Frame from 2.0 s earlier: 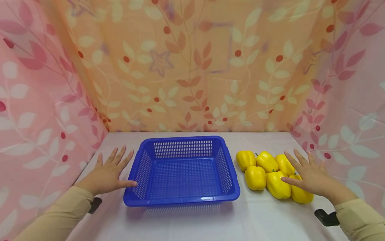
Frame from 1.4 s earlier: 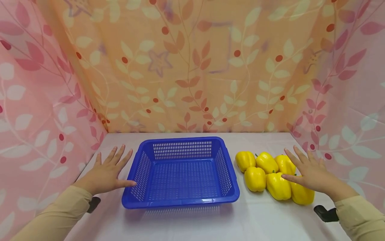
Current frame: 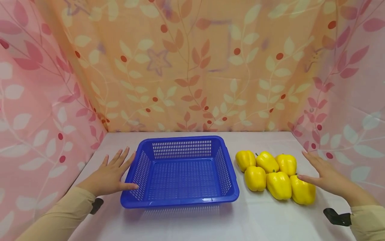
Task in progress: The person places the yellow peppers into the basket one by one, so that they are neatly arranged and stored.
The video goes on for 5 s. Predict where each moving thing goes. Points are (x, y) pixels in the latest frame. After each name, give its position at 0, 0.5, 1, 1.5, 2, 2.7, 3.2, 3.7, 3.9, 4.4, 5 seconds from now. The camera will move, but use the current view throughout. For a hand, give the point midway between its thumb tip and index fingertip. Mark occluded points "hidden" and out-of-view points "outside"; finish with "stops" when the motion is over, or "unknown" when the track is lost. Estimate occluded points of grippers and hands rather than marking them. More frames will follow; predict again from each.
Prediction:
yellow bell pepper: (303, 190) (303, 190) (303, 190) (303, 190) (303, 190) (301, 189) (302, 189) (303, 184) (303, 182) (300, 170) (283, 154)
left hand: (134, 171) (135, 172) (136, 174) (139, 178) (138, 182) (137, 185) (139, 182) (140, 182) unknown
right hand: (302, 164) (304, 172) (303, 183) (302, 186) (303, 187) (303, 188) (303, 188) (305, 185) (307, 182) (304, 169) (286, 152)

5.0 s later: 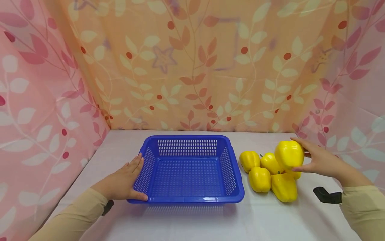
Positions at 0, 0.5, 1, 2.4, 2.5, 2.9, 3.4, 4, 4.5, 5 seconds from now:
yellow bell pepper: (289, 155) (270, 146) (247, 140) (197, 145) (194, 145) (185, 148) (174, 152) (169, 158) (169, 162) (169, 163)
right hand: (292, 154) (272, 144) (249, 138) (196, 145) (193, 146) (185, 147) (174, 152) (168, 158) (169, 162) (169, 162)

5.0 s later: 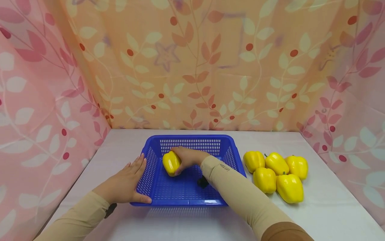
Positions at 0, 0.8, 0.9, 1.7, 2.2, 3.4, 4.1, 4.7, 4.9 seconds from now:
right hand: (171, 163) (172, 160) (172, 159) (175, 151) (184, 145) (222, 143) (253, 148) (271, 157) (277, 161)

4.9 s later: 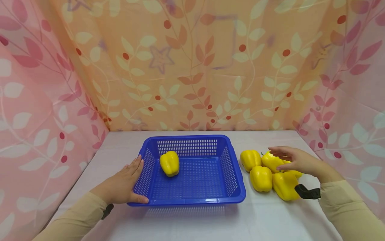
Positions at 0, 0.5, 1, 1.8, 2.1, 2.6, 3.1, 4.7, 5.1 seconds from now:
yellow bell pepper: (286, 186) (286, 186) (286, 186) (286, 186) (286, 187) (285, 186) (284, 185) (285, 164) (278, 157)
right hand: (272, 159) (282, 167) (285, 174) (287, 182) (288, 184) (289, 184) (288, 183) (289, 161) (283, 154)

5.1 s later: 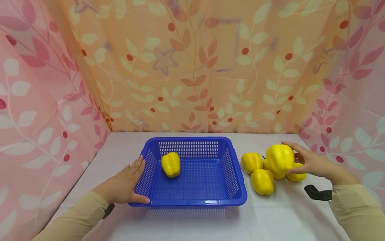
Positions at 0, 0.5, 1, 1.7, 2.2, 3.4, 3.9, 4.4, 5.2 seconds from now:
yellow bell pepper: (280, 159) (270, 151) (259, 145) (243, 142) (235, 141) (205, 143) (197, 148) (190, 154) (188, 157)
right hand: (285, 157) (273, 149) (263, 143) (246, 140) (238, 139) (207, 142) (198, 147) (190, 155) (188, 157)

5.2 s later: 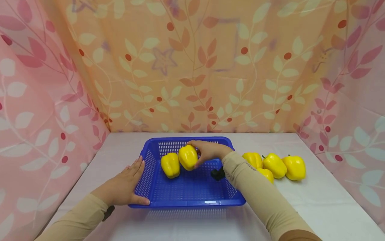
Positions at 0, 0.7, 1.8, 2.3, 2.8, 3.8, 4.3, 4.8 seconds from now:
yellow bell pepper: (188, 157) (185, 159) (184, 164) stops
right hand: (188, 157) (186, 160) (184, 163) (185, 160) (186, 154) (202, 147) (217, 142) (237, 139)

